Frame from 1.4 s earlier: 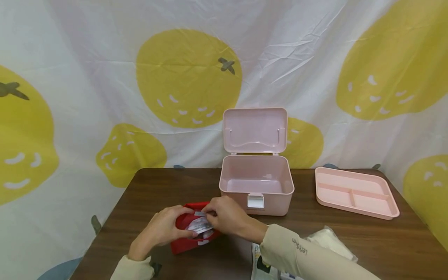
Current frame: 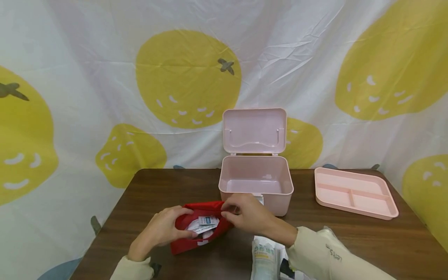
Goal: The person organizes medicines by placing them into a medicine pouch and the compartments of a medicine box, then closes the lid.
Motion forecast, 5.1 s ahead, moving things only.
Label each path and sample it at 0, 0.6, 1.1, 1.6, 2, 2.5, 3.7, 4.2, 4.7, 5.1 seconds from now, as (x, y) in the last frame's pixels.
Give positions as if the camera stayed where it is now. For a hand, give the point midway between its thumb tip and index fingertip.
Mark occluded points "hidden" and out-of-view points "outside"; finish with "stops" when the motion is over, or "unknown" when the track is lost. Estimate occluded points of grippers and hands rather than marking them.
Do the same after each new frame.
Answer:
flat white adhesive bandage packet: (266, 240) (266, 240) (271, 235) (271, 235) (269, 235) (268, 224) (236, 206) (207, 212) (205, 223) (203, 221)
right hand: (224, 209) (256, 220) (273, 227) (276, 229) (278, 232) (276, 217) (248, 201) (220, 205) (216, 212) (213, 219)

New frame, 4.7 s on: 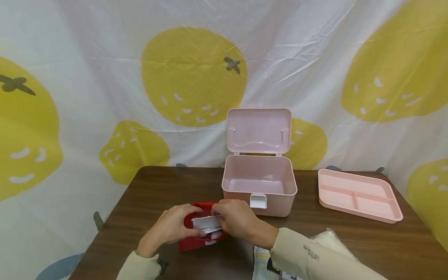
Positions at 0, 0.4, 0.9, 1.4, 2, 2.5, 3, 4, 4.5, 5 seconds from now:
red first aid pouch: (206, 229) (206, 229) (207, 229) (207, 228) (213, 221) (214, 221) (214, 220) (214, 220) (215, 221) (217, 221)
flat white adhesive bandage packet: (209, 222) (206, 220) (206, 223) (206, 221) (216, 211) (216, 211) (216, 211) hidden hidden hidden
left hand: (208, 218) (208, 217) (209, 216) (197, 215) (194, 222) (192, 224) (197, 224) (200, 218) (202, 220) (204, 222)
right hand: (218, 211) (216, 218) (219, 221) (219, 218) (189, 224) (190, 221) (195, 222) (204, 221) (212, 218) (215, 219)

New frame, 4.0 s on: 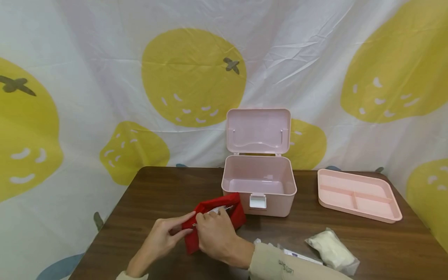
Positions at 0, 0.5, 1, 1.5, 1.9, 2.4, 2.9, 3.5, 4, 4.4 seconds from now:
red first aid pouch: (214, 220) (215, 221) (217, 221) (218, 222) (217, 223) (211, 228) (208, 232) (213, 227) (224, 205) hidden
left hand: (199, 218) (202, 220) (203, 222) (204, 223) (204, 224) (198, 226) (186, 229) (188, 218) (200, 194) unknown
right hand: (204, 221) (211, 218) (214, 219) (219, 220) (222, 221) (227, 220) (242, 208) (255, 207) (263, 188) unknown

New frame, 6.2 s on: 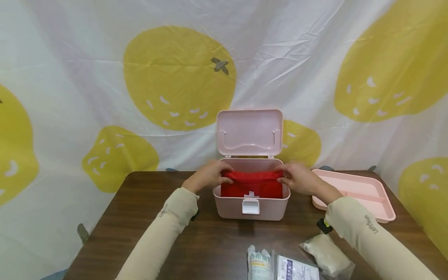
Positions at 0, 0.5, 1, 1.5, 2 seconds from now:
right hand: (275, 175) (275, 183) (273, 183) (266, 183) unknown

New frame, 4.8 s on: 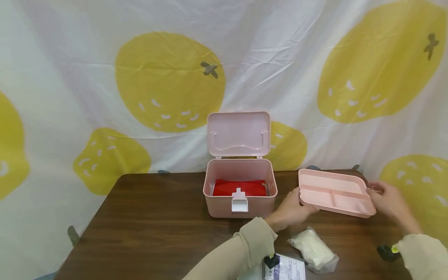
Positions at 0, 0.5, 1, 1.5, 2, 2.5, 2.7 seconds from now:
pink divided tray: (336, 193) (336, 193) (335, 193) (336, 198) (345, 190) (339, 179) hidden
left hand: (311, 196) (301, 192) (311, 194) (314, 199) (321, 200) (307, 188) unknown
right hand: (360, 184) (366, 189) (362, 190) (362, 192) (371, 185) (368, 175) unknown

